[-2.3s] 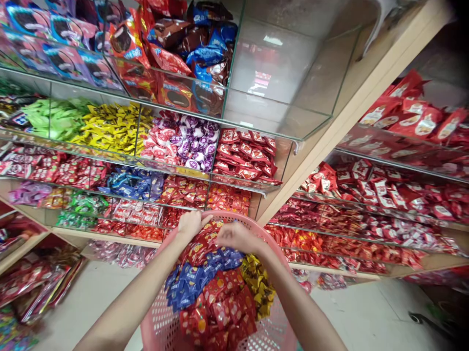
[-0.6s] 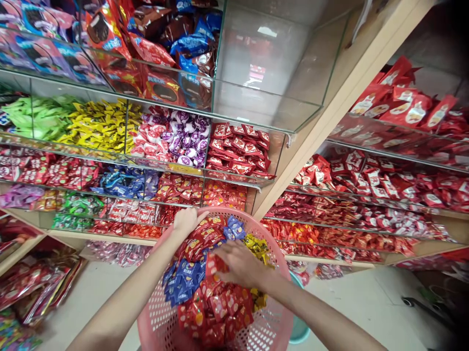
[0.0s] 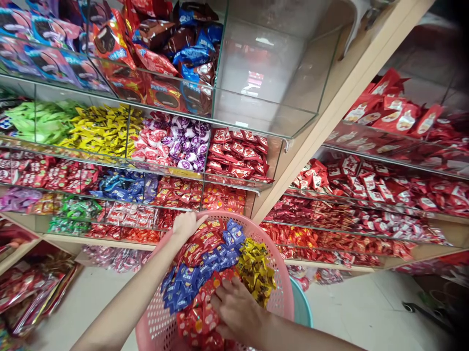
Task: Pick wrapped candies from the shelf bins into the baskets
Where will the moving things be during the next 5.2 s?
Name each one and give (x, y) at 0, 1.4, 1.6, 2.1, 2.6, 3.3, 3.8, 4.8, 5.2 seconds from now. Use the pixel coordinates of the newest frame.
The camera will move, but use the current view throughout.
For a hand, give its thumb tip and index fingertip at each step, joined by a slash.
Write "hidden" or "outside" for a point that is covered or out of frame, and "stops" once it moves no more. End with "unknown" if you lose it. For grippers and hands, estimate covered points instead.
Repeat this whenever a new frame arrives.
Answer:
red dotted candy packet: hidden (228, 200) (228, 207) (236, 294) hidden hidden hidden hidden hidden
red dotted candy packet: hidden hidden hidden hidden hidden (221, 203) (219, 202) (194, 307) (191, 310)
right hand: (215, 332)/(215, 304) (236, 200)/(230, 197) (234, 213)/(232, 205) (246, 322)/(244, 297) (230, 261)/(234, 256) (219, 203)/(221, 201) (220, 200)/(220, 202) (195, 312)/(205, 304) (189, 311)/(201, 307)

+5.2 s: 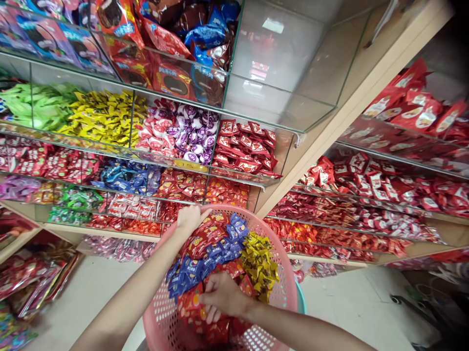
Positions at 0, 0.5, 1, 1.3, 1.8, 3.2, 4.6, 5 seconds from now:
red dotted candy packet: hidden hidden hidden (237, 196) (240, 196) (215, 249) hidden hidden
right hand: (194, 302)/(206, 298) (235, 197)/(234, 201) (233, 196)/(234, 193) (236, 194)/(237, 191) (245, 195)/(240, 194) (215, 254)/(207, 238) (194, 274)/(192, 264) (228, 194)/(230, 195)

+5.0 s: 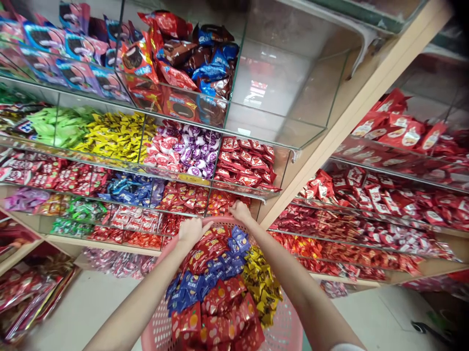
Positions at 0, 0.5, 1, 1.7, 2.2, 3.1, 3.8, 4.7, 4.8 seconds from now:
red dotted candy packet: hidden hidden hidden (237, 216) (211, 276) (216, 265) (231, 259) (216, 270) (215, 272)
right hand: (229, 206)/(231, 207) (229, 211)/(231, 212) (230, 209)/(233, 209) (232, 219)/(234, 214) (214, 276)/(217, 265) (223, 260)/(222, 259) (231, 247)/(225, 247) (212, 285)/(212, 252) (211, 287)/(211, 254)

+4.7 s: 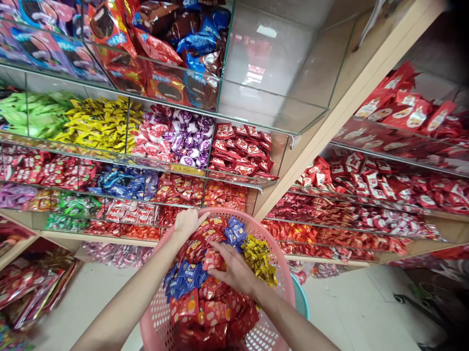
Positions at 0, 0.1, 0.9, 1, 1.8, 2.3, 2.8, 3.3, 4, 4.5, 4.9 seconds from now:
red dotted candy packet: (213, 260) (213, 262) (206, 293) (207, 291) hidden hidden hidden hidden hidden hidden hidden
red dotted candy packet: hidden hidden hidden hidden hidden (233, 201) (227, 208) (225, 217) (226, 219) (225, 237) (216, 255)
right hand: (209, 275)/(209, 243) (209, 277)/(208, 245) (203, 317)/(197, 289) (203, 315)/(197, 285) (234, 201)/(236, 199) (234, 197)/(235, 196) (234, 205)/(233, 204) (230, 222)/(232, 216) (234, 221)/(233, 214) (225, 226)/(220, 226) (213, 264)/(206, 244)

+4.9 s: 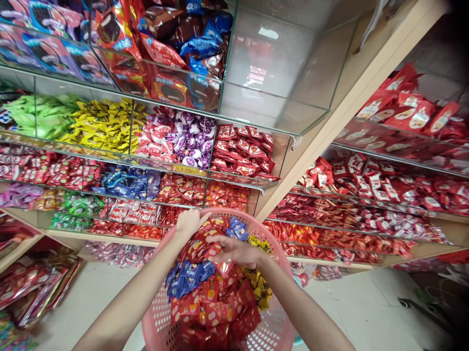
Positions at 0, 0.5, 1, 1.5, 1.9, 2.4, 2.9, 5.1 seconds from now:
pink plastic basket of candies: (218, 288) (219, 288) (219, 288) (219, 288) (219, 289) (219, 290) (220, 289) (211, 270)
red dotted candy packet: (217, 254) (210, 293) hidden hidden hidden hidden hidden hidden
right hand: (215, 264)/(207, 243) (203, 316)/(199, 295) (206, 321)/(206, 296) (201, 339)/(205, 329) (194, 344)/(199, 331) (209, 288)/(212, 291) (195, 308)/(195, 304) (214, 196)/(217, 194)

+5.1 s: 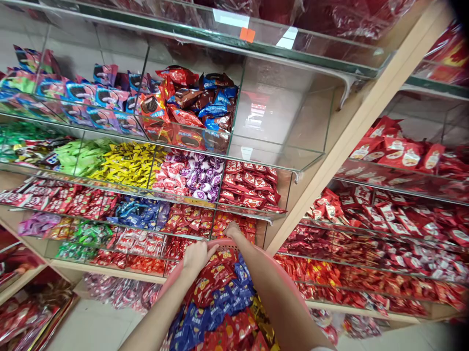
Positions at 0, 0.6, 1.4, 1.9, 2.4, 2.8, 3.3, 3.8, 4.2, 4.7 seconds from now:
pink plastic basket of candies: (220, 317) (229, 323) (228, 339) (226, 334) (226, 330) (226, 330) (226, 330) (229, 335) (229, 337) (227, 333)
red dotted candy packet: hidden (239, 229) (237, 288) (228, 257) (219, 261) (217, 262) (221, 261) (240, 264) (254, 314) hidden
left hand: (218, 245)/(205, 248) (217, 245)/(204, 248) (220, 246)/(205, 248) (213, 243)/(207, 246) (208, 257)/(213, 260) (214, 263)/(208, 264) (214, 260)/(204, 263) (215, 253)/(205, 260) (217, 248)/(209, 259) (219, 245)/(208, 255)
right hand: (222, 226)/(225, 224) (238, 225)/(238, 228) (246, 289)/(248, 290) (237, 260)/(239, 261) (227, 261)/(230, 264) (226, 260)/(225, 262) (230, 254)/(229, 263) (251, 259)/(252, 268) (252, 301)/(259, 315) (252, 297)/(261, 311)

